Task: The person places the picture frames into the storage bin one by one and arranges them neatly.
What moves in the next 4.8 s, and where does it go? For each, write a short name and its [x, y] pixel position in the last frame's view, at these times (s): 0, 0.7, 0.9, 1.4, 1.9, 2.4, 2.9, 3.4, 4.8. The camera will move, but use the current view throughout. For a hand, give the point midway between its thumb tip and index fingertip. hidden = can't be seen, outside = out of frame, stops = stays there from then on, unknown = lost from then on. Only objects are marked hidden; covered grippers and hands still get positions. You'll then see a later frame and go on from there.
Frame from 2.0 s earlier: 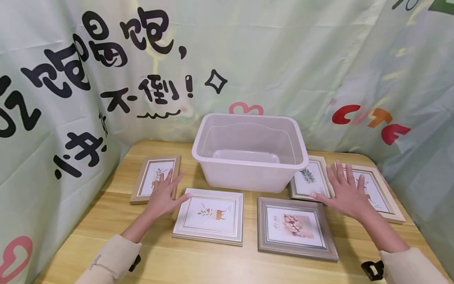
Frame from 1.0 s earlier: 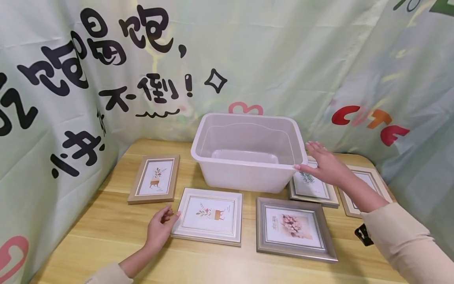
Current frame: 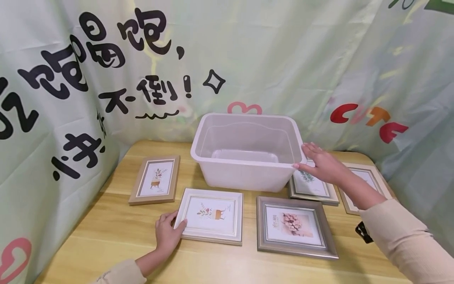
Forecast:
white picture frame with deer print: [210, 215] [208, 212] [205, 209] [196, 202] [185, 192] [173, 182] [166, 164] [164, 143] [195, 99]
left hand: [185, 217] [182, 210] [178, 204] [165, 190] [158, 177] [154, 161] [148, 141] [142, 115] [172, 71]

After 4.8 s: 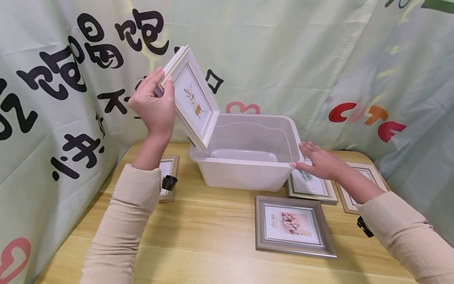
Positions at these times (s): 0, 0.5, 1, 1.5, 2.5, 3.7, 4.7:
white picture frame with deer print: [192, 99] [201, 113] [205, 125] [206, 133] [206, 136] stops
left hand: [168, 72] [185, 94] [194, 111] [199, 123] [204, 133] [191, 129] [177, 186]

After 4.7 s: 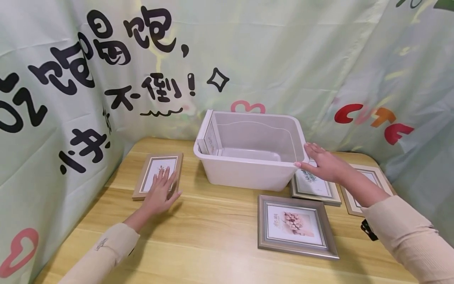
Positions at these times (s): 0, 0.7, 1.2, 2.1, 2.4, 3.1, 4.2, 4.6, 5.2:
light brown wooden picture frame with deer print: [158, 176] [158, 176] [158, 175] [162, 180] [165, 183] [173, 188] [177, 192] stops
left hand: [180, 183] [177, 197] [178, 200] [186, 207] [190, 211] [201, 216] [172, 175] [161, 171] [157, 175]

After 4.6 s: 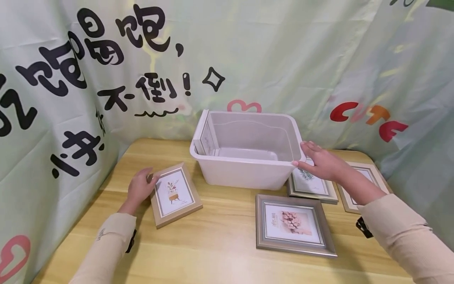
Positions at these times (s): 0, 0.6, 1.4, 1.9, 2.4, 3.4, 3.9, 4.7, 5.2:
light brown wooden picture frame with deer print: [174, 193] [174, 194] [174, 196] [171, 195] [170, 190] [168, 177] [168, 167] [169, 147] [166, 130]
left hand: [157, 173] [153, 176] [155, 180] [150, 179] [146, 167] [146, 152] [148, 144] [151, 129] [147, 110]

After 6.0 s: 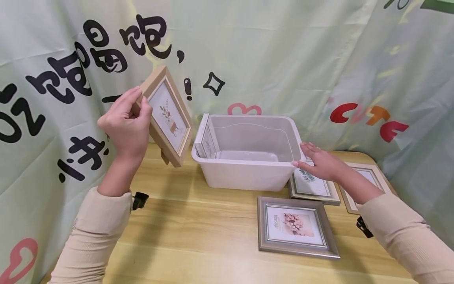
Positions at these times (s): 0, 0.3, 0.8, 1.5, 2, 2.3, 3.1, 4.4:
light brown wooden picture frame with deer print: [167, 116] [178, 109] [204, 102] [220, 116] [219, 128] [219, 133] [216, 138] [216, 140]
left hand: [143, 91] [153, 82] [184, 78] [210, 97] [212, 117] [215, 124] [217, 135] [212, 143]

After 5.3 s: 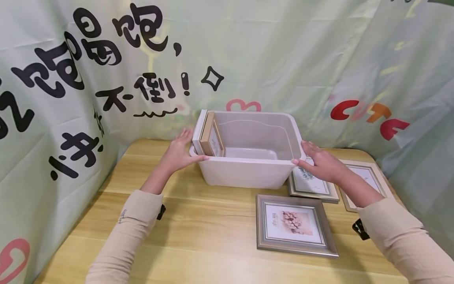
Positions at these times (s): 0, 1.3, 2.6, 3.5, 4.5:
gray picture frame with pink flower print: [295, 224] [295, 224] [294, 224] [297, 225] [317, 213]

